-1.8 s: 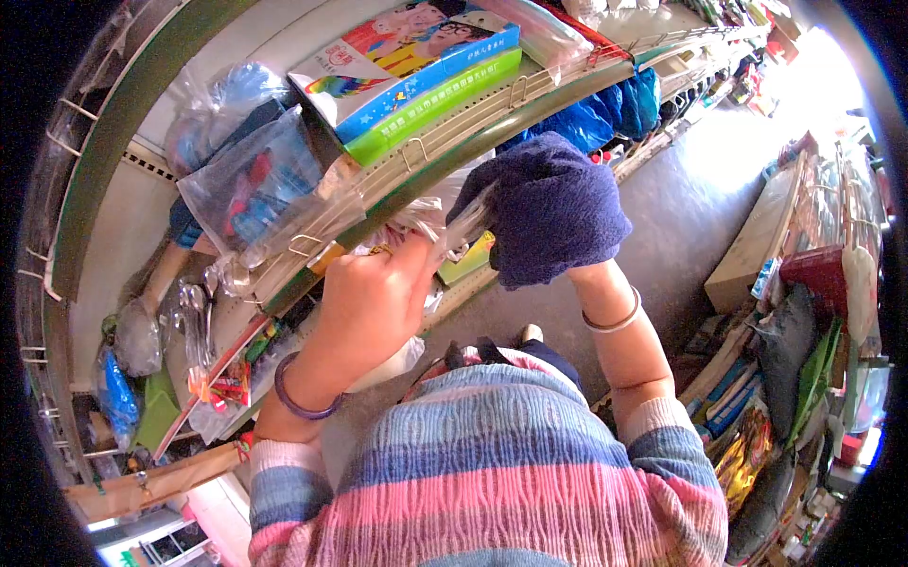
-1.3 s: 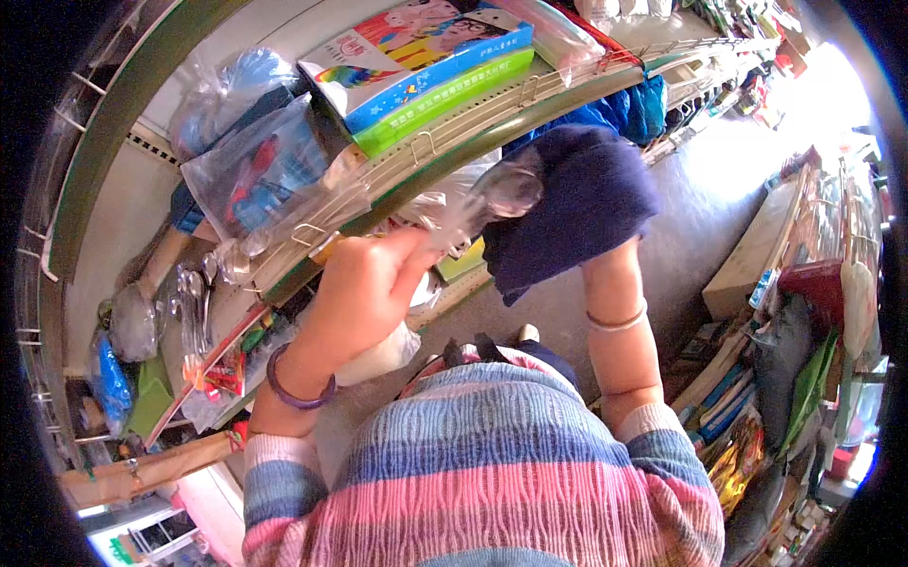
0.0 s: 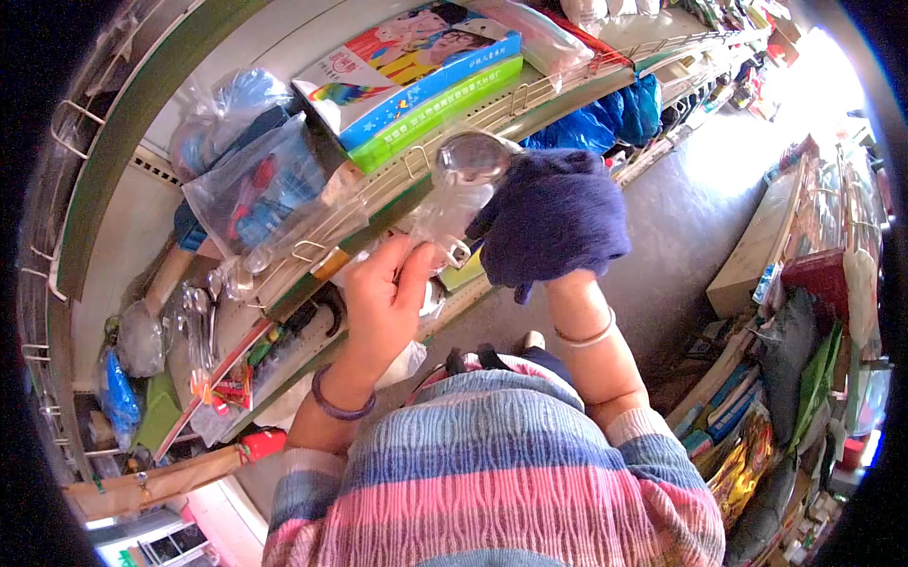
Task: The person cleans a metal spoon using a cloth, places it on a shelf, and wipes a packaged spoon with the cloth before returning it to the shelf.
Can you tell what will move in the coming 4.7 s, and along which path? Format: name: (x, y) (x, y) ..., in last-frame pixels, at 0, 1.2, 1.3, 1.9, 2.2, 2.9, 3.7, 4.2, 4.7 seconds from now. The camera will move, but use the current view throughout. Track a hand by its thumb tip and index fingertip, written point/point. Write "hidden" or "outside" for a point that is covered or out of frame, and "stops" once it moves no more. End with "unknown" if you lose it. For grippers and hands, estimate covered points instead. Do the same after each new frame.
dark blue cloth: (553, 220) (544, 220) (542, 227) (539, 226) (555, 213) (500, 247) (486, 251) (488, 245) (481, 242)
metal spoon in clear plastic wrapper: (454, 203) (447, 231) (448, 232) (448, 240) (429, 203) (432, 194) (434, 190) (426, 195) (434, 164)
left hand: (423, 249)/(425, 260) (414, 264)/(400, 261) (415, 266)/(400, 266) (419, 264)/(414, 280) (392, 243)/(409, 260) (413, 245)/(430, 258) (427, 251)/(433, 261) (424, 250)/(431, 250) (411, 259)/(422, 263)
right hand: (503, 212)/(521, 185) (496, 214)/(494, 194) (493, 215)/(492, 195) (486, 227)/(492, 187) (514, 197)/(508, 163) (440, 270)/(447, 227) (425, 271)/(411, 218) (431, 245)/(426, 203) (431, 259)/(431, 219)

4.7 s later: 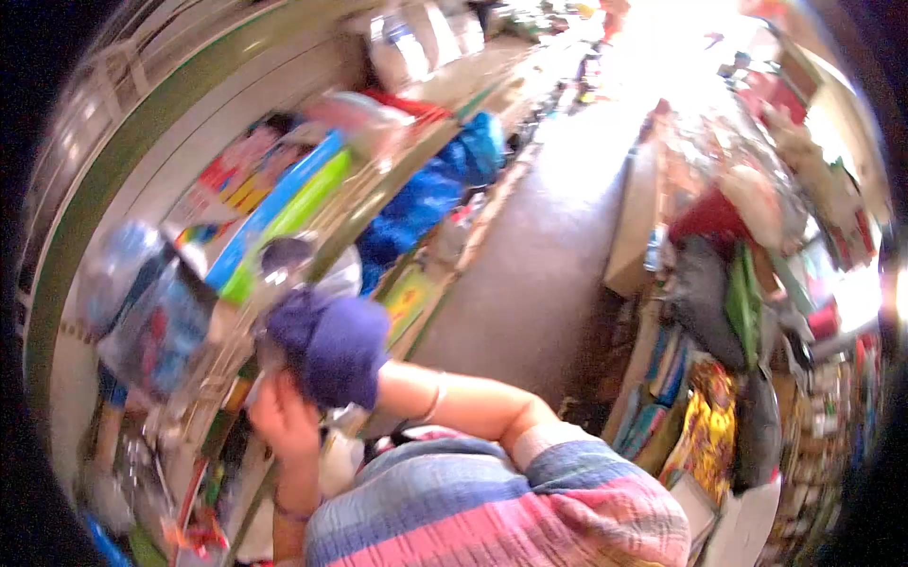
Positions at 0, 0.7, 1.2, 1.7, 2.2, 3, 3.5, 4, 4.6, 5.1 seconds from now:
dark blue cloth: (333, 344) (369, 332) (396, 348) (411, 317) (374, 368) (382, 309) (399, 284) (421, 320) (396, 327) (421, 300)
metal spoon in clear plastic wrapper: (277, 291) (334, 244) (305, 364) (299, 352) (314, 321) (304, 317) (288, 324) (296, 335) (322, 355) (295, 356)
left hand: (283, 377)/(295, 376) (357, 382)/(346, 356) (272, 351)/(266, 335) (248, 346)/(247, 342) (254, 339)/(250, 333) (275, 370)/(279, 368) (255, 374)/(261, 375) (266, 382)/(274, 381) (287, 389)/(288, 397) (260, 399)/(263, 406)
right hand: (299, 372)/(287, 339) (324, 299)/(326, 293) (357, 374)/(356, 364) (389, 346)/(372, 326) (326, 363)/(311, 329) (335, 292)/(333, 270) (363, 275)/(360, 245) (389, 320)/(379, 286) (356, 342)/(340, 300) (376, 288)/(370, 247)

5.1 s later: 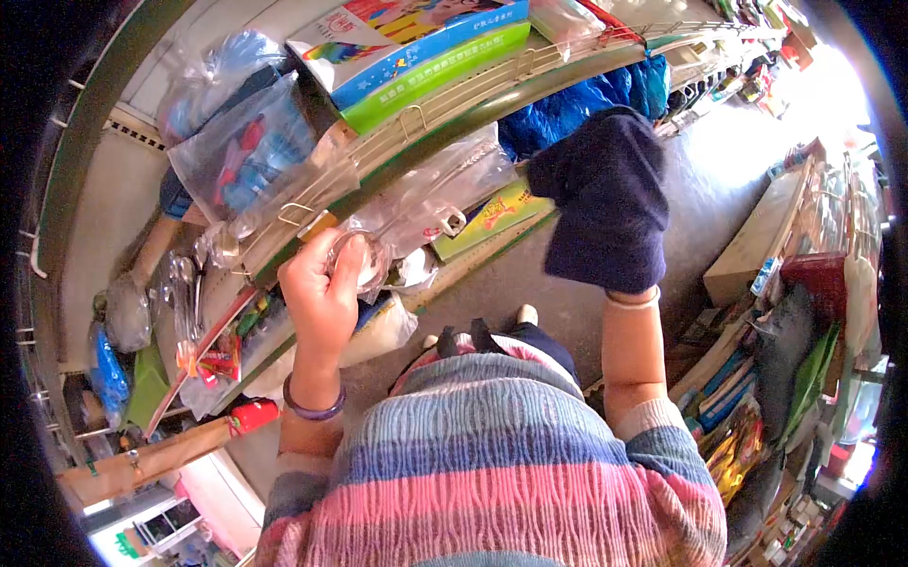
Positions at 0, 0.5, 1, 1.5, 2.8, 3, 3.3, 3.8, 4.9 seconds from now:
dark blue cloth: (606, 198) (567, 219) (560, 227) (543, 251) (529, 244) (550, 243) (571, 234) (547, 232) (531, 250)
metal spoon in clear plastic wrapper: (423, 201) (451, 236) (458, 270) (462, 294) (476, 295) (477, 292) (458, 278) (464, 267) (448, 150)
left hand: (357, 239)/(356, 248) (400, 254)/(389, 255) (406, 261)/(390, 261) (427, 269)/(409, 265) (429, 266)/(412, 261) (422, 266)/(409, 263) (403, 259)/(387, 258) (421, 245)/(410, 239) (382, 191)/(388, 198)
right hand: (559, 162)/(569, 115) (517, 196)/(512, 160) (491, 267)/(470, 253) (483, 293)/(471, 281) (483, 277)/(466, 257) (492, 277)/(476, 260) (518, 264)/(503, 252) (463, 227)/(450, 218) (454, 219)/(452, 209)

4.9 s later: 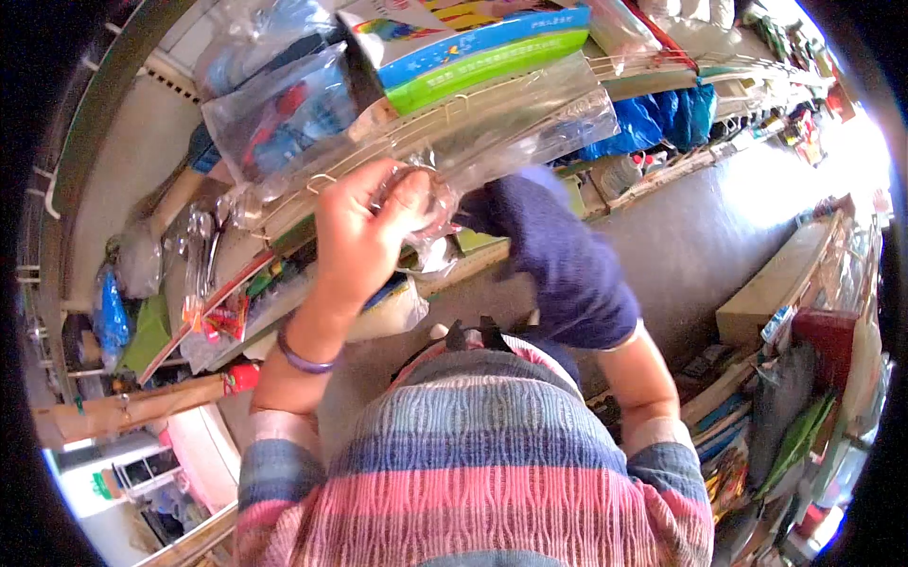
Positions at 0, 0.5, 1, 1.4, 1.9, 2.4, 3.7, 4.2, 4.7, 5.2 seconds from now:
dark blue cloth: (560, 262) (545, 246) (571, 221) (580, 201) (526, 264) (538, 253) (554, 218) (535, 227) (546, 211) (577, 191)
metal spoon in clear plastic wrapper: (497, 149) (501, 153) (497, 156) (479, 151) (462, 137) (453, 130) (438, 135) (473, 147) (483, 152) (463, 164)
left hand: (423, 180)/(427, 187) (430, 198)/(428, 201) (467, 226)/(466, 192) (455, 218)/(452, 201) (451, 205)/(438, 184) (443, 216)/(436, 187) (422, 213)/(413, 194) (440, 218)/(434, 200) (455, 228)/(447, 212) (438, 231)/(428, 219)
right hand: (489, 219)/(488, 208) (482, 213)/(483, 182) (502, 186)/(504, 155) (524, 194)/(531, 159) (457, 257)/(469, 226) (475, 235)/(473, 198) (488, 182)/(469, 129) (471, 184)/(470, 166) (499, 139)/(499, 130) (534, 138)/(529, 96)

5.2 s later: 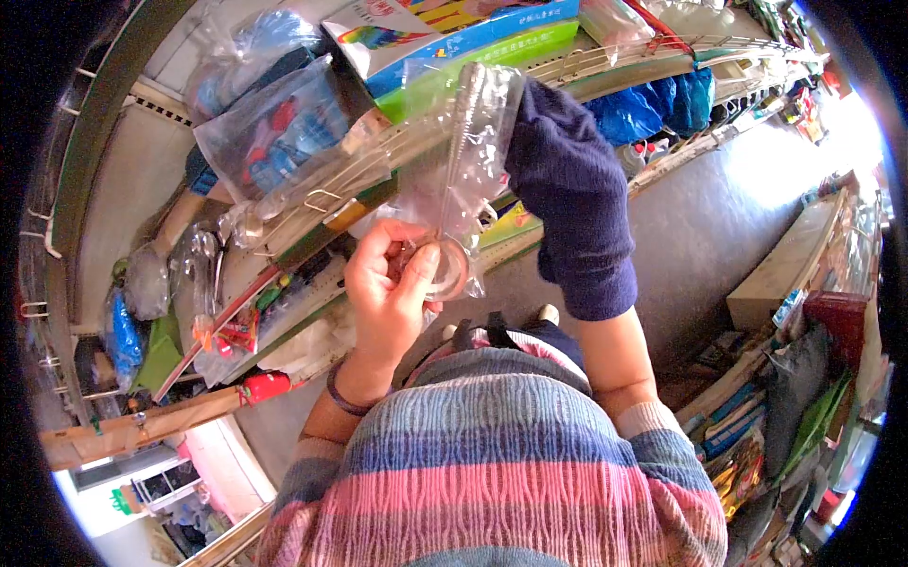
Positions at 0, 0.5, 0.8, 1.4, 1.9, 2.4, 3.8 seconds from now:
dark blue cloth: (575, 196) (577, 189) (565, 195) (542, 204) (534, 225) (547, 217) (569, 178)
metal spoon in clear plastic wrapper: (454, 177) (442, 171) (430, 163) (440, 151) (475, 160) (481, 166) (456, 207)
left hand: (433, 248)/(423, 236) (426, 236)/(414, 224) (412, 230)/(406, 219) (416, 223)/(408, 210) (442, 231)/(438, 216) (455, 238)/(449, 224) (436, 243)/(429, 231)
right hand: (527, 142)/(518, 99) (537, 161)/(533, 131) (528, 162)/(533, 117) (483, 195)/(478, 152) (472, 188)/(472, 170) (500, 134)/(488, 137) (515, 124)/(530, 99)

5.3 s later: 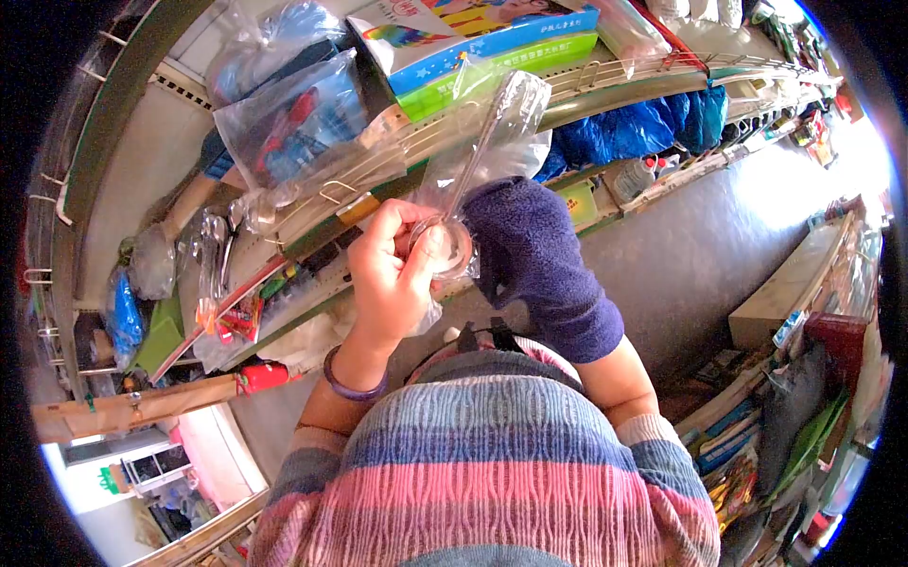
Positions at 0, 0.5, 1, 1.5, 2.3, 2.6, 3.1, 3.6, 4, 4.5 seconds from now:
dark blue cloth: (539, 262) (543, 266) (534, 261) (560, 264) (525, 241) (537, 235) (523, 246) (495, 258) (499, 261) (526, 228)
metal spoon in clear plastic wrapper: (475, 167) (465, 158) (409, 183) (326, 168) (366, 169) (366, 166) (377, 160) (373, 190) (362, 184) (350, 184)
left hand: (440, 229)/(433, 218) (433, 223)/(428, 209) (430, 199)/(428, 183) (339, 168)/(338, 164) (403, 189)/(396, 176) (396, 185)/(394, 176) (412, 178)/(407, 171) (413, 188)/(406, 183) (396, 182)/(387, 173) (376, 171)/(368, 166)
right hand: (475, 245)/(467, 211) (475, 249)/(471, 213) (467, 244)/(452, 224) (505, 265)/(491, 251) (465, 231)/(447, 198) (466, 216)/(455, 185) (454, 222)/(448, 211) (414, 231)/(421, 219) (434, 244)/(422, 223) (469, 192)/(479, 162)

